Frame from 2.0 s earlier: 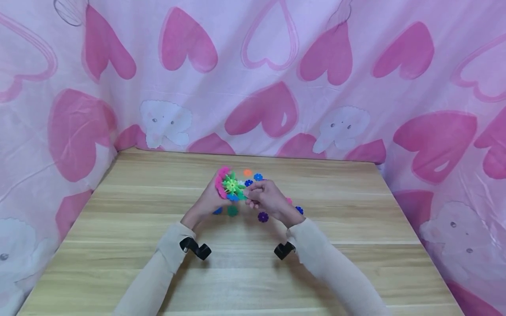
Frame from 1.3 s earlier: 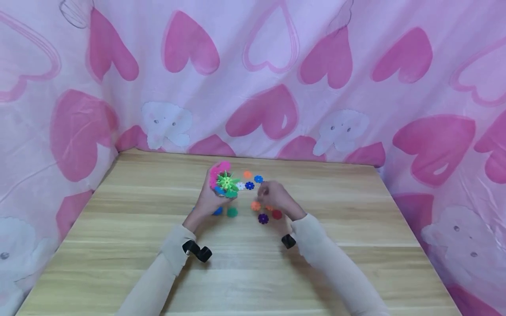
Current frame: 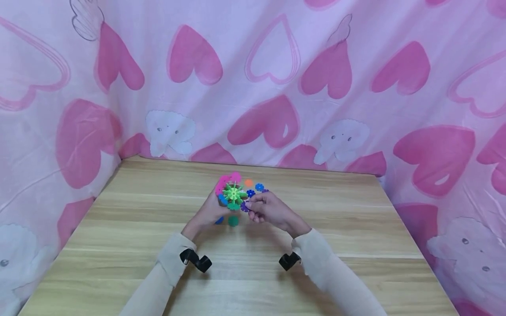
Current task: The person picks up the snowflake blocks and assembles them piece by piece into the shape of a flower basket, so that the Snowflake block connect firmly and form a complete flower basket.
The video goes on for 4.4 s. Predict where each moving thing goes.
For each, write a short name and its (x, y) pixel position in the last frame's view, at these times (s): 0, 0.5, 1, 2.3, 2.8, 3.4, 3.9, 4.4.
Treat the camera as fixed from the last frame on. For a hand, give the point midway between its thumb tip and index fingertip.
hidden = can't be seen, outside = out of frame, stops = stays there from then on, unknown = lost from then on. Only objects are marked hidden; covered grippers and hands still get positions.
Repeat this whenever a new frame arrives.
purple snowflake block: (246, 207) (246, 210) (244, 210) (231, 210) (228, 207) (231, 208) stops
light blue snowflake block: (259, 187) (259, 187) (259, 187) (258, 186) (258, 180) (245, 208) stops
right hand: (246, 210) (246, 211) (246, 209) (258, 189) (256, 183) (247, 210) stops

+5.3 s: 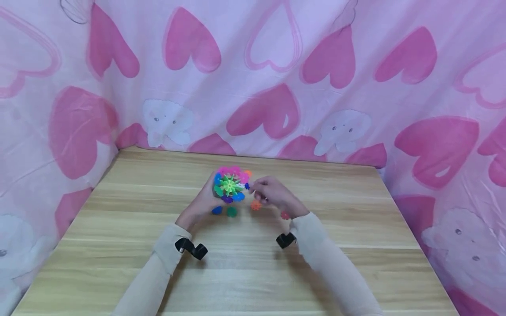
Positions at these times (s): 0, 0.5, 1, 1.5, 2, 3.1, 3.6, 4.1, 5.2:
purple snowflake block: (227, 199) (217, 198) (215, 199) (218, 200) (219, 201) (221, 201) (222, 201) (216, 195) (219, 187)
light blue snowflake block: (239, 197) (229, 199) (226, 200) (230, 202) (231, 203) (232, 203) (234, 203) (229, 196) (230, 185)
dark blue snowflake block: (247, 186) (248, 185) (249, 181) (249, 199) (243, 202) (244, 201) (243, 201) (241, 192) (244, 188)
left hand: (231, 184) (229, 188) (228, 188) (230, 186) (231, 186) (233, 186) (236, 186) (230, 183) (239, 190)
right hand: (251, 189) (250, 185) (247, 185) (250, 199) (246, 203) stops

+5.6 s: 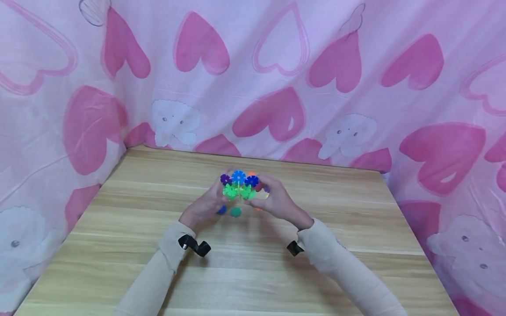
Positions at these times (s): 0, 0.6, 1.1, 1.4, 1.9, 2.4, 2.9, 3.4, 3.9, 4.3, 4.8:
dark blue snowflake block: (252, 181) (253, 178) (252, 181) (249, 182) (239, 175) (239, 175) (242, 172) (244, 171) (243, 171) (240, 173) (244, 179)
orange snowflake block: (259, 208) (259, 208) (259, 208) (259, 208) (259, 208) (257, 206) (257, 198) (251, 201) (247, 201) (244, 196) (244, 202)
right hand: (247, 195) (245, 192) (250, 193) (247, 192) (257, 189) (258, 208) (258, 200) (253, 203) (249, 202) (277, 192) (280, 199)

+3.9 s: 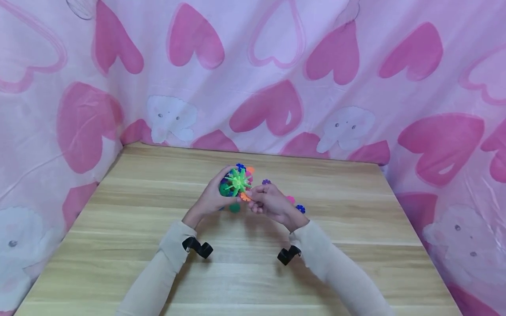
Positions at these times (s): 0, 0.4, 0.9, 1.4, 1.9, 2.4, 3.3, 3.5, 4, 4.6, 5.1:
multicolored snowflake block basket: (236, 182) (233, 181) (236, 187) (238, 190) (238, 190) (240, 192) (239, 184) (239, 187) (238, 189) stops
dark blue snowflake block: (240, 167) (237, 169) (242, 175) (245, 177) (245, 178) (247, 181) hidden hidden (253, 189) (256, 193) hidden
orange snowflake block: (244, 197) (242, 192) (242, 198) (245, 200) (245, 203) (246, 206) (234, 185) (234, 188) (229, 190) (230, 193) (234, 196)
orange snowflake block: (281, 196) (281, 196) (279, 192) (262, 196) (255, 198) (254, 201) (244, 188) (244, 192) (239, 194) (242, 199) (245, 203)
red snowflake block: (287, 210) (287, 210) (287, 210) (287, 210) (287, 210) hidden hidden hidden hidden (272, 198) (257, 199)
left hand: (240, 182) (236, 181) (238, 186) (240, 188) (241, 189) (244, 192) (241, 181) (241, 184) (238, 186) (240, 189) (242, 190)
right hand: (246, 198) (275, 187) (278, 194) (257, 191) (257, 199) (254, 198) (249, 187) (250, 189) (286, 208) (274, 202) (259, 202)

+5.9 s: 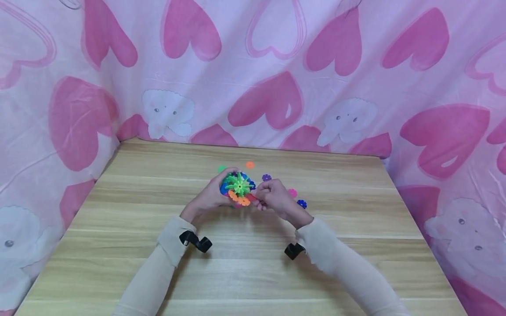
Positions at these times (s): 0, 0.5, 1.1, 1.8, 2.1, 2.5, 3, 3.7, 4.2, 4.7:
multicolored snowflake block basket: (239, 188) (237, 178) (239, 181) (236, 178) (233, 178) (236, 180) (238, 183) stops
orange snowflake block: (233, 196) (233, 183) (229, 179) (225, 176) (219, 174) (222, 174) (225, 177) (231, 179) stops
orange snowflake block: (244, 201) (241, 190) (235, 188) (230, 185) (225, 184) (227, 185) (228, 187) (233, 190) stops
red snowflake block: (252, 198) (249, 190) (246, 190) (242, 188) (236, 187) (237, 188) (238, 193) (243, 196) stops
dark blue snowflake block: (302, 205) (302, 205) (302, 205) (302, 205) (302, 205) (300, 203) (274, 189) (255, 196) (254, 194) (252, 192)
right hand: (253, 196) (251, 189) (249, 187) (245, 185) (276, 177) (302, 205) (276, 192) (258, 195) (257, 194) (254, 192)

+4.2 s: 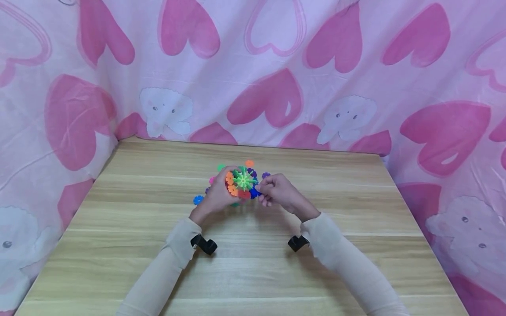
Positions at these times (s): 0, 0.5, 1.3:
multicolored snowflake block basket: (242, 183) (240, 182) (233, 173)
orange snowflake block: (230, 178) (229, 176) (221, 164)
orange snowflake block: (233, 190) (232, 189) (221, 174)
red snowflake block: (244, 195) (243, 194) (229, 183)
dark blue snowflake block: (254, 193) (251, 190) (243, 182)
left hand: (244, 184) (242, 183) (235, 171)
right hand: (256, 192) (253, 191) (244, 178)

